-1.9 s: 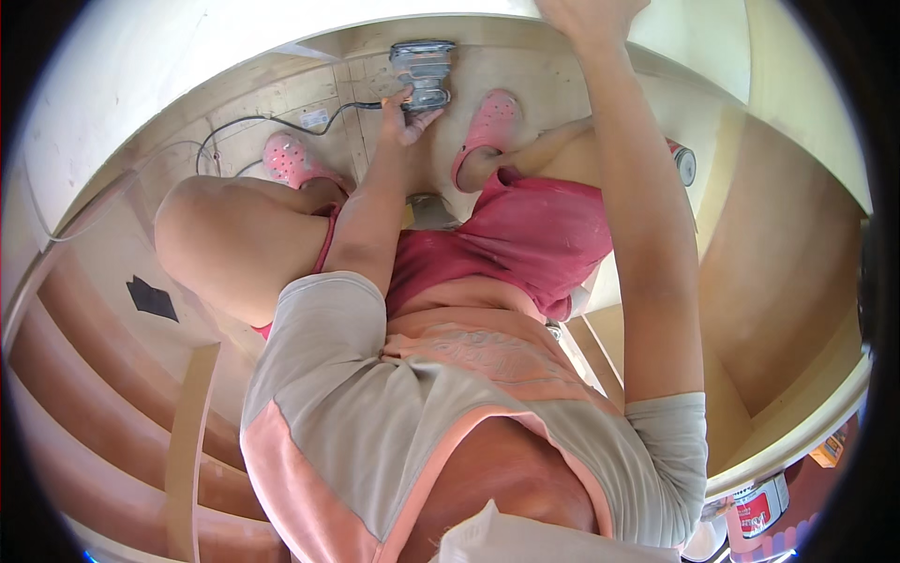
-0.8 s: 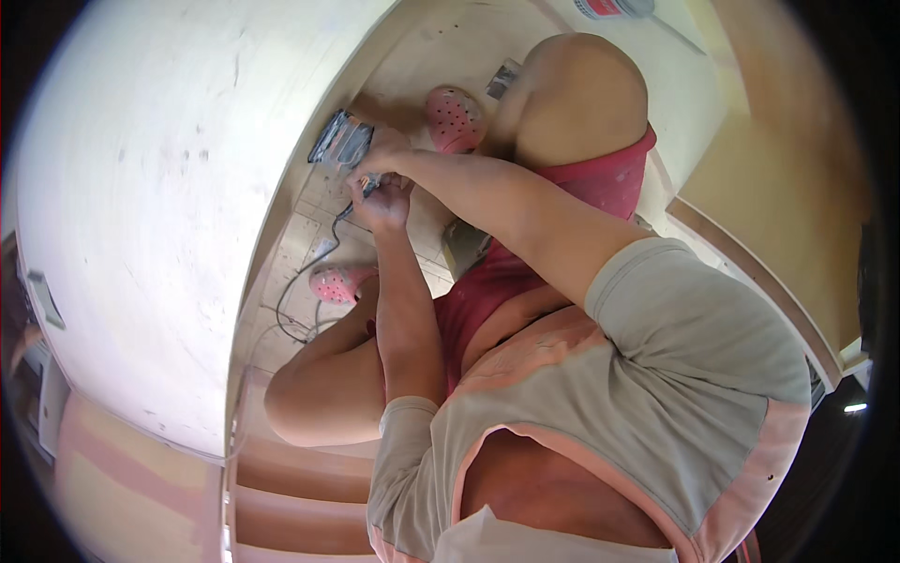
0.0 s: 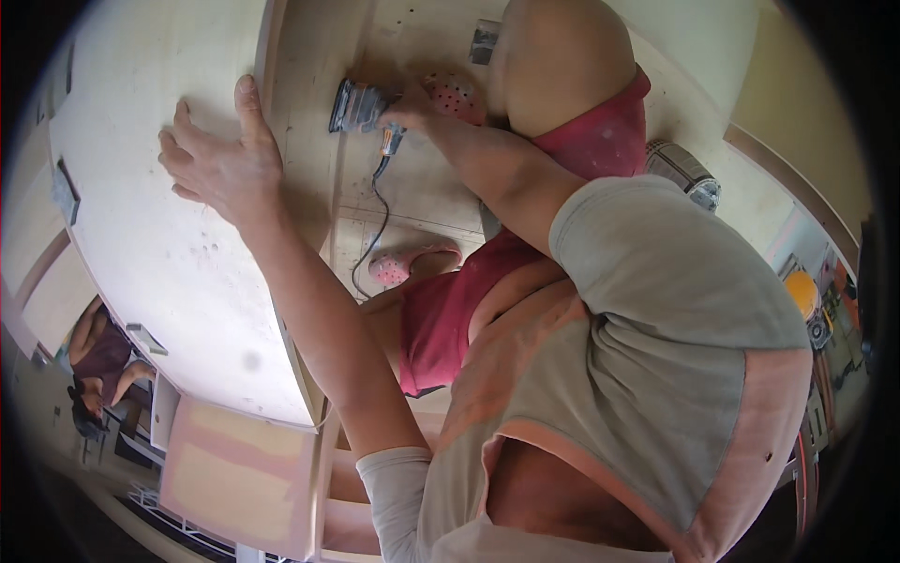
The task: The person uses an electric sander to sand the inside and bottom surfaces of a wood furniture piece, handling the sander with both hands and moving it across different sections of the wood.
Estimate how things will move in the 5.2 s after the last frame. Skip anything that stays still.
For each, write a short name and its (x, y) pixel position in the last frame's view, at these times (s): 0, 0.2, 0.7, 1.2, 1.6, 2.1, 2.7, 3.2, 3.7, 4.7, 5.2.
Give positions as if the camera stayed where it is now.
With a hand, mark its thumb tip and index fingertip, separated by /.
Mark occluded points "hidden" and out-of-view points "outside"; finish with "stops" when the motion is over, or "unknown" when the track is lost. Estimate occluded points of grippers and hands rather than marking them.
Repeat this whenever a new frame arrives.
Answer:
gray and orange corded electric sander: (361, 107) (363, 102) (360, 84) (385, 38) (371, 111) (390, 24) (366, 105) (380, 42) (387, 20) (353, 127) (333, 95)
left hand: (257, 79)/(181, 106) (260, 75)/(186, 103) (241, 103)/(173, 132) (247, 85)/(180, 111) (241, 88)/(177, 115) (241, 85)/(177, 113) (239, 94)/(174, 121) (241, 93)/(177, 119) (238, 98)/(174, 125) (386, 182)/(343, 176) (459, 223)/(419, 206)
right hand: (379, 128)/(396, 85) (379, 120)/(400, 78) (384, 76)/(401, 59) (396, 48)/(413, 23) (386, 135)/(398, 90) (403, 23)/outside (389, 127)/(403, 83) (391, 45)/(419, 27) (409, 12)/(408, 19) (374, 150)/(371, 148) (332, 90)/(316, 60)

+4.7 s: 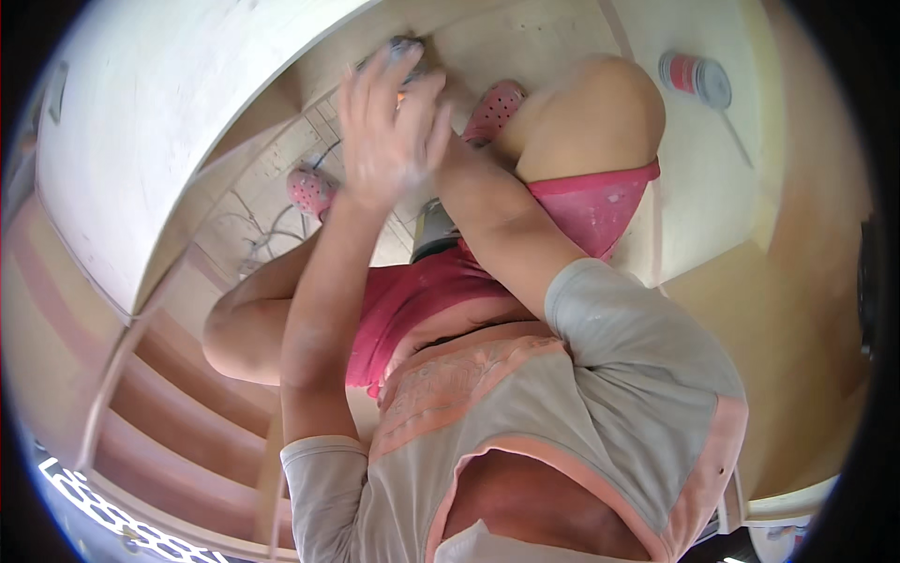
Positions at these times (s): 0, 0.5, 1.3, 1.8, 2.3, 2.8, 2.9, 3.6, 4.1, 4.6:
gray and orange corded electric sander: (404, 53) (425, 16) (399, 23) (391, 40) (407, 66) (414, 79) (423, 78) (382, 85) (401, 79) (387, 79)
left hand: (442, 109)/(431, 69) (436, 196)/(413, 156) (385, 258)/(367, 217) (381, 246)/(358, 211) (404, 143)/(421, 140) (404, 98)/(417, 101) (408, 96)/(417, 99) (377, 111)/(383, 107) (399, 98)/(402, 99) (385, 108)/(379, 104)
right hand: (399, 85)/(396, 82) (432, 13)/outside (411, 36)/outside (392, 46)/outside (413, 70)/(428, 64) (419, 90)/(430, 87) (417, 93)/(436, 87) (380, 106)/(382, 99) (396, 102)/(400, 93) (387, 104)/(391, 96)

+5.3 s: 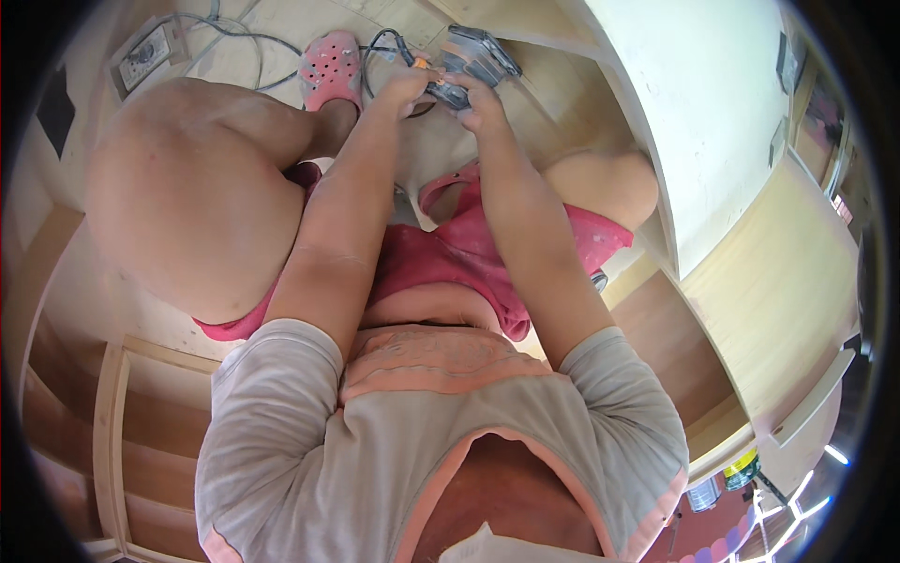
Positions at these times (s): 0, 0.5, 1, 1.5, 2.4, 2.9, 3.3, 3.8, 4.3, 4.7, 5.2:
gray and orange corded electric sander: (471, 63) (479, 53) (503, 51) (523, 55) outside outside (526, 26) outside (507, 18) outside outside
left hand: (447, 74)/(431, 60) (451, 85)/(451, 85) (497, 109)/(484, 108) (510, 112)/(501, 112) (485, 25)/outside outside (521, 65)/(426, 14) outside (511, 71)/(432, 11) (483, 37)/outside (486, 26)/outside
right hand: (449, 74)/(450, 68) (466, 83)/(480, 55) (509, 92)/(529, 46) (528, 96)/(547, 56) (489, 25)/(506, 5) (649, 77)/(671, 50) (688, 78)/(708, 84) stops

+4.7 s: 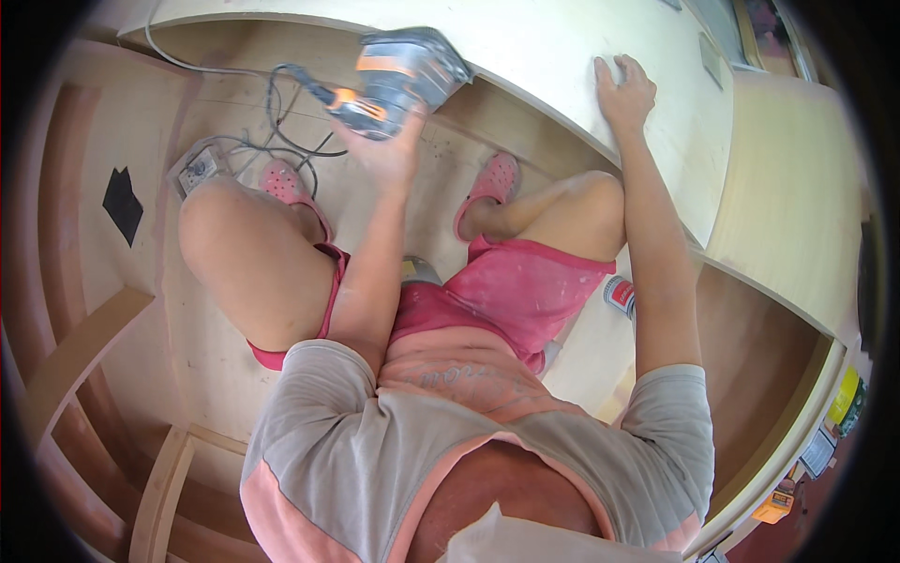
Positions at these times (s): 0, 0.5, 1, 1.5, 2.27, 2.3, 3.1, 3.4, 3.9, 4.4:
gray and orange corded electric sander: (401, 80) (396, 70) (305, 38) (252, 39) (279, 40) (282, 38) (317, 61) (370, 72) (308, 39) (352, 40)
left hand: (419, 109)/(348, 94) (409, 98)/(345, 92) (290, 59)/(249, 67) (217, 60)/(227, 60) (251, 66)/(266, 60) (253, 65)/(268, 60) (286, 91)/(307, 62) (346, 96)/(362, 74) (305, 65)/(261, 65) (364, 64)/(305, 75)
right hand: (596, 64)/(617, 59) (596, 63)/(617, 58) (604, 69)/(624, 64) (610, 67)/(629, 64) (615, 66)/(632, 63) (614, 66)/(631, 63) (604, 64)/(623, 61) stops

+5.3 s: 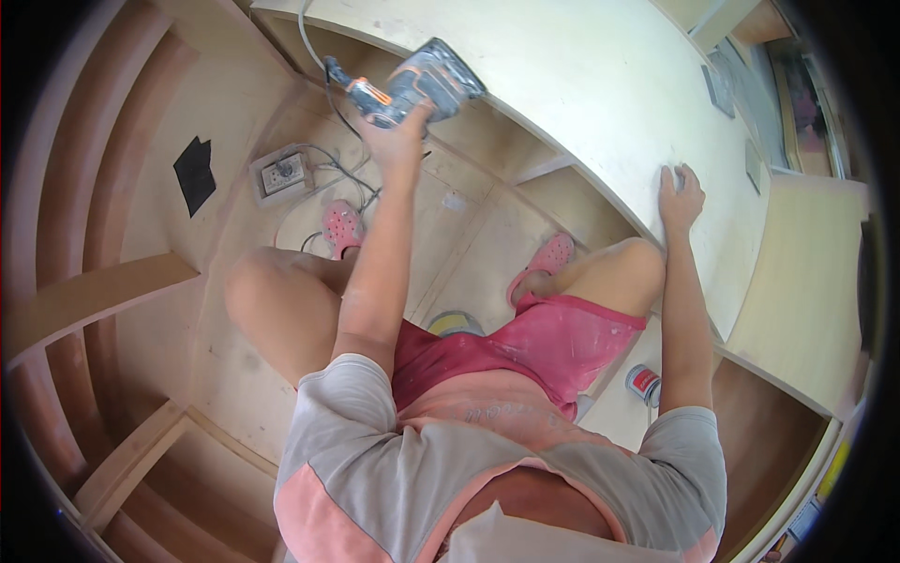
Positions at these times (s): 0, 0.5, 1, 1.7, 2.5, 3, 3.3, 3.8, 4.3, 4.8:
gray and orange corded electric sander: (426, 84) (302, 37) (357, 60) (362, 67) (398, 74) (330, 15) (358, 4) (349, 1) (367, 7) (395, 24)
left hand: (423, 104)/(377, 100) (281, 47)/(268, 51) (342, 72)/(337, 74) (342, 83)/(351, 77) (410, 95)/(356, 82) outside outside outside outside (413, 6)/outside

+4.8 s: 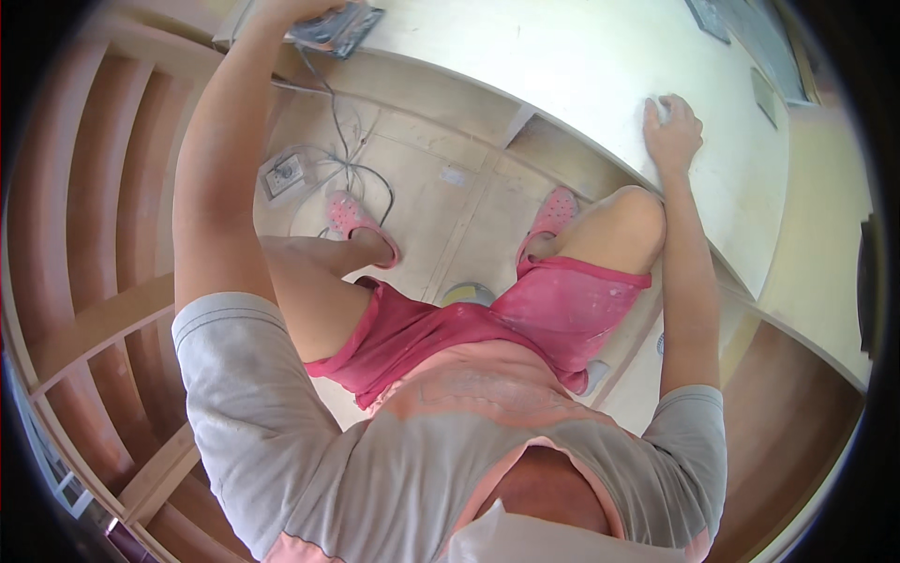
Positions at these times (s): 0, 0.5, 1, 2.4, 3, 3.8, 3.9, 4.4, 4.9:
gray and orange corded electric sander: (333, 25) (467, 55) (505, 62) (429, 178) (478, 170) (470, 161) (488, 168) (477, 157) (468, 155)
left hand: (340, 5)/outside (494, 27)/outside (543, 34)/outside (421, 196)/(425, 188) (468, 186)/(470, 175) (461, 176)/(464, 169) (477, 183)/(481, 175) (467, 175)/(466, 168) (460, 170)/(461, 164)
right hand: (649, 104)/(663, 99) (649, 101)/(664, 96) (655, 125)/(671, 110) (660, 135)/(682, 117) (671, 151)/(686, 133) (675, 149)/(687, 132) unknown

